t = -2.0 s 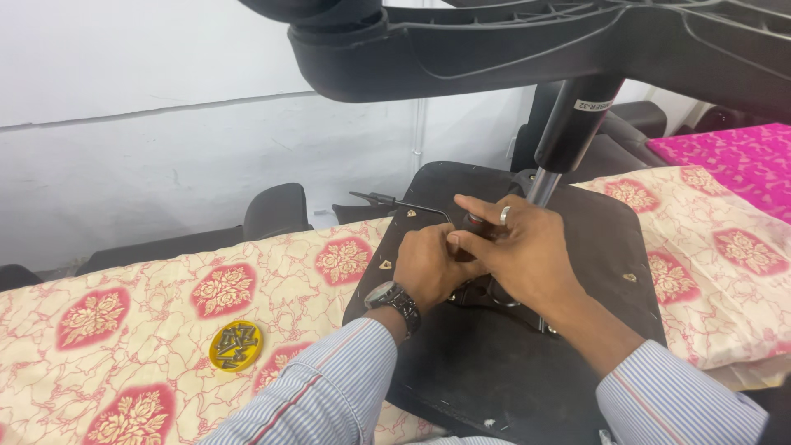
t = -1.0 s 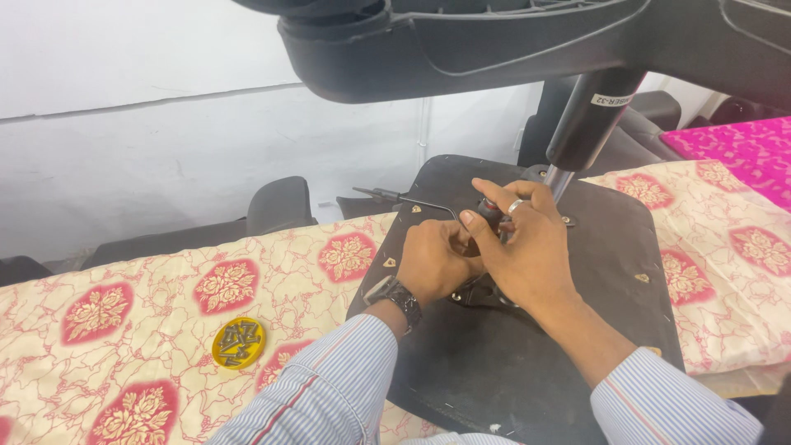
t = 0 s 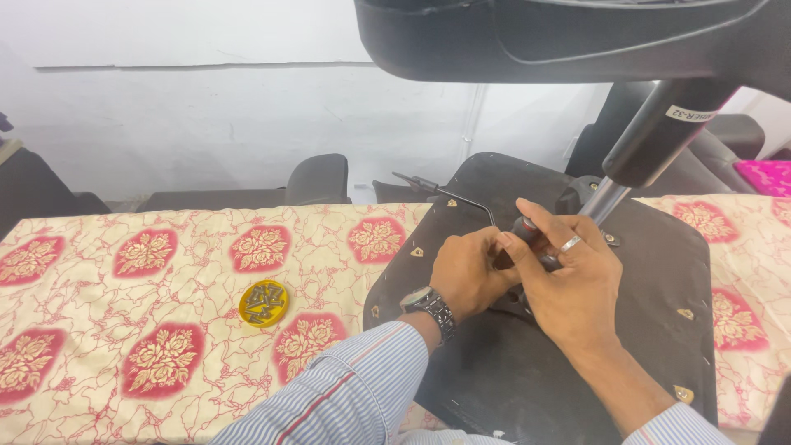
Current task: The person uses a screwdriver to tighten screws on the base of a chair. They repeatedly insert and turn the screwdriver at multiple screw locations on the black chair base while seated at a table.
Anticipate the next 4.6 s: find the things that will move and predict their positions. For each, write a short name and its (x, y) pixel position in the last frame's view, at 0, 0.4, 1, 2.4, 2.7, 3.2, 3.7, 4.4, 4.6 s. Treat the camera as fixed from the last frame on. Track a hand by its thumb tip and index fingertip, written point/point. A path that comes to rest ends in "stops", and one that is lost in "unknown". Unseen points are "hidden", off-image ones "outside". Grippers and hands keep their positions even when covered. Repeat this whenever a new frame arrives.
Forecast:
left hand: (530, 265)/(505, 260) (526, 275)/(511, 259) (529, 270)/(509, 250) (494, 294)/(497, 272) (480, 299)/(484, 289) (477, 299)/(481, 289) (478, 301)/(479, 292) stops
right hand: (511, 241)/(523, 203) (529, 244)/(538, 202) (519, 238)/(535, 206) (520, 233)/(539, 197) (506, 238)/(519, 205) (512, 234)/(522, 200) (508, 238)/(531, 201) (512, 228)/(538, 193) (510, 237)/(527, 199)

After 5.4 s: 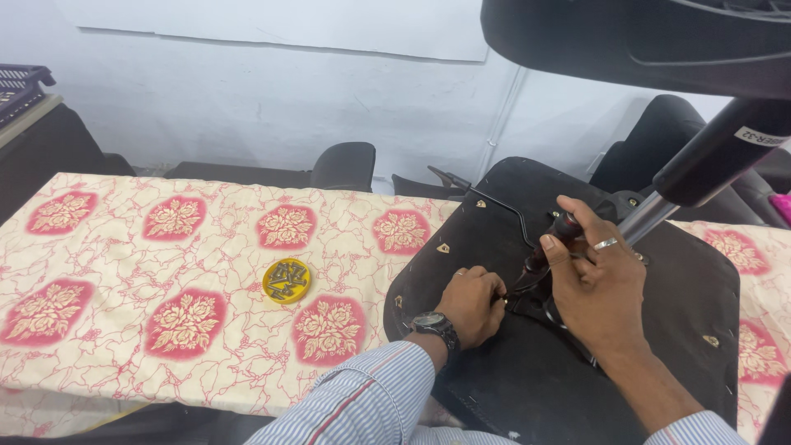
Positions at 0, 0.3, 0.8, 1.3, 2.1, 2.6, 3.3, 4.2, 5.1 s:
right hand: (546, 239)/(561, 201) (546, 232)/(554, 192) (536, 241)/(560, 202) (532, 236)/(555, 209) (548, 236)/(564, 199) (550, 240)/(572, 207) (539, 237)/(554, 204) (566, 240)/(577, 205) (534, 234)/(561, 203)

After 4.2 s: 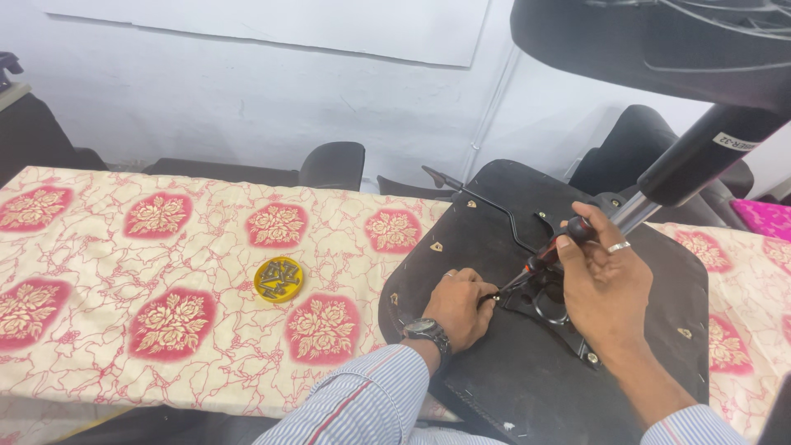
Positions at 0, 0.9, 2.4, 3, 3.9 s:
red and black screwdriver: (543, 260) (533, 257) (523, 247) (518, 269) (452, 247)
left hand: (489, 301)/(495, 292) (490, 300)/(495, 291) (490, 301)/(494, 289) (496, 286)/(487, 286) (446, 261)/(444, 282)
right hand: (562, 238)/(572, 205) (533, 232)/(557, 203) (523, 219)/(547, 182) (533, 233)/(547, 231) (490, 298)/(502, 295)

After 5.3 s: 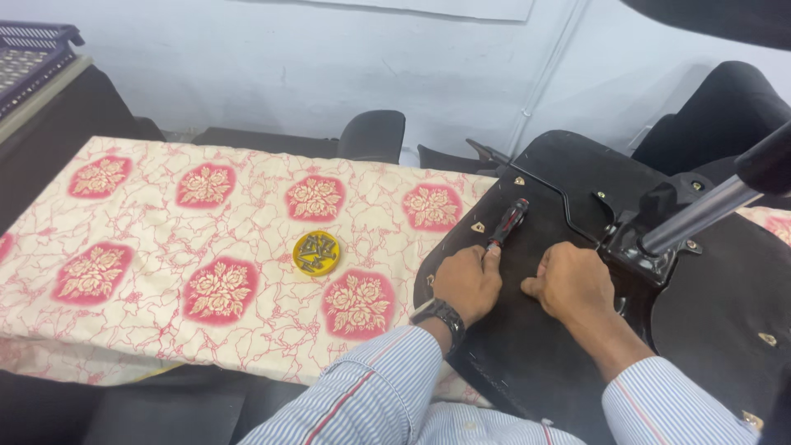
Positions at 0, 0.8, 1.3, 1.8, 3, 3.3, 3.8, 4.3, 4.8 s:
red and black screwdriver: (501, 234) (497, 225) (502, 224) (547, 231) (618, 243) (614, 234) (609, 247) (596, 244) (607, 243)
small silver screw: hidden hidden (540, 279) (549, 281) (545, 279) (551, 280) (558, 283) (561, 286) (562, 289)
left hand: (493, 245)/(486, 264) (494, 239)/(487, 259) (494, 239)/(486, 259) (533, 265)/(528, 262) (543, 284)/(539, 272) (531, 282)/(534, 268) (530, 290)/(531, 270) (552, 293)/(548, 264) (554, 290)/(544, 280)
right hand: (527, 287)/(544, 281) (522, 281)/(540, 269) (545, 276)/(543, 262) (589, 235)/(576, 232) (598, 230)/(647, 228) (586, 233)/(675, 177) (620, 216)/(649, 187) (611, 220)/(617, 180) (605, 209)/(634, 171)

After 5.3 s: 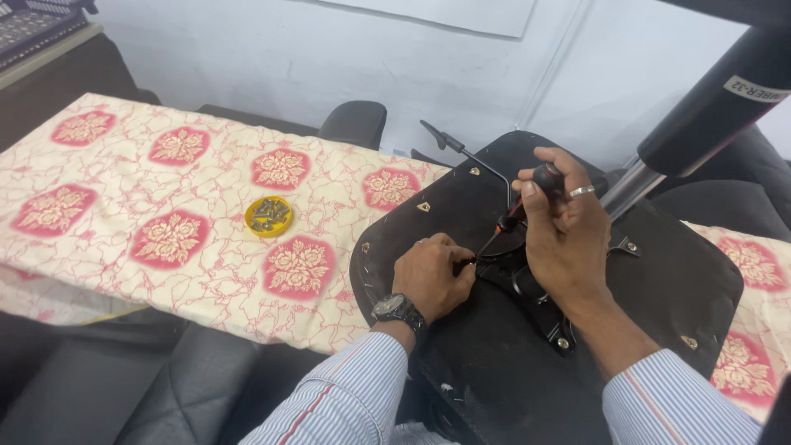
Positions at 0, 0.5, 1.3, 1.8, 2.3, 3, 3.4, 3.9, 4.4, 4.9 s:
red and black screwdriver: (510, 219) (503, 218) (509, 210) (491, 197) (500, 197) (499, 205) (502, 207) (499, 208) (494, 205) (493, 203)
small silver screw: (473, 262) (468, 264) (461, 256) (453, 247) (461, 249) stops
left hand: (470, 264)/(469, 255) (468, 271)/(468, 259) (460, 266)/(463, 252) (452, 270)/(458, 248) (457, 266)/(463, 249) stops
right hand: (528, 180)/(538, 149) (514, 187)/(535, 147) (528, 187)/(555, 149) (508, 172)/(530, 131) (509, 167)/(541, 134) (504, 178)/(532, 145) (509, 175)/(535, 149) (514, 176)/(535, 138) (490, 169)/(527, 144) (494, 172)/(523, 141)

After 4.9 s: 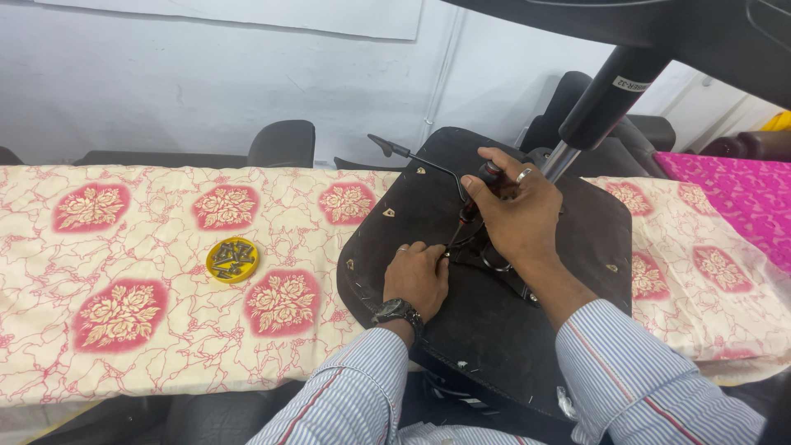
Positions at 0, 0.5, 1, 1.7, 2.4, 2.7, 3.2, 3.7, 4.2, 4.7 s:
red and black screwdriver: (471, 205) (476, 205) (479, 210) (478, 213) (472, 207) (469, 209) (468, 222) (465, 224) (465, 223) (465, 215)
left hand: (444, 259)/(442, 250) (442, 284)/(444, 253) (439, 280)/(443, 253) (442, 271)/(442, 252) (437, 254)/(438, 246) stops
right hand: (467, 180)/(483, 150) (475, 178)/(484, 151) (481, 179)/(493, 151) (477, 186)/(491, 152) (473, 204)/(499, 203) (483, 214)/(481, 202) (456, 216)/(490, 198) (460, 219)/(496, 203) (469, 222)/(493, 202) (455, 211)/(501, 203)

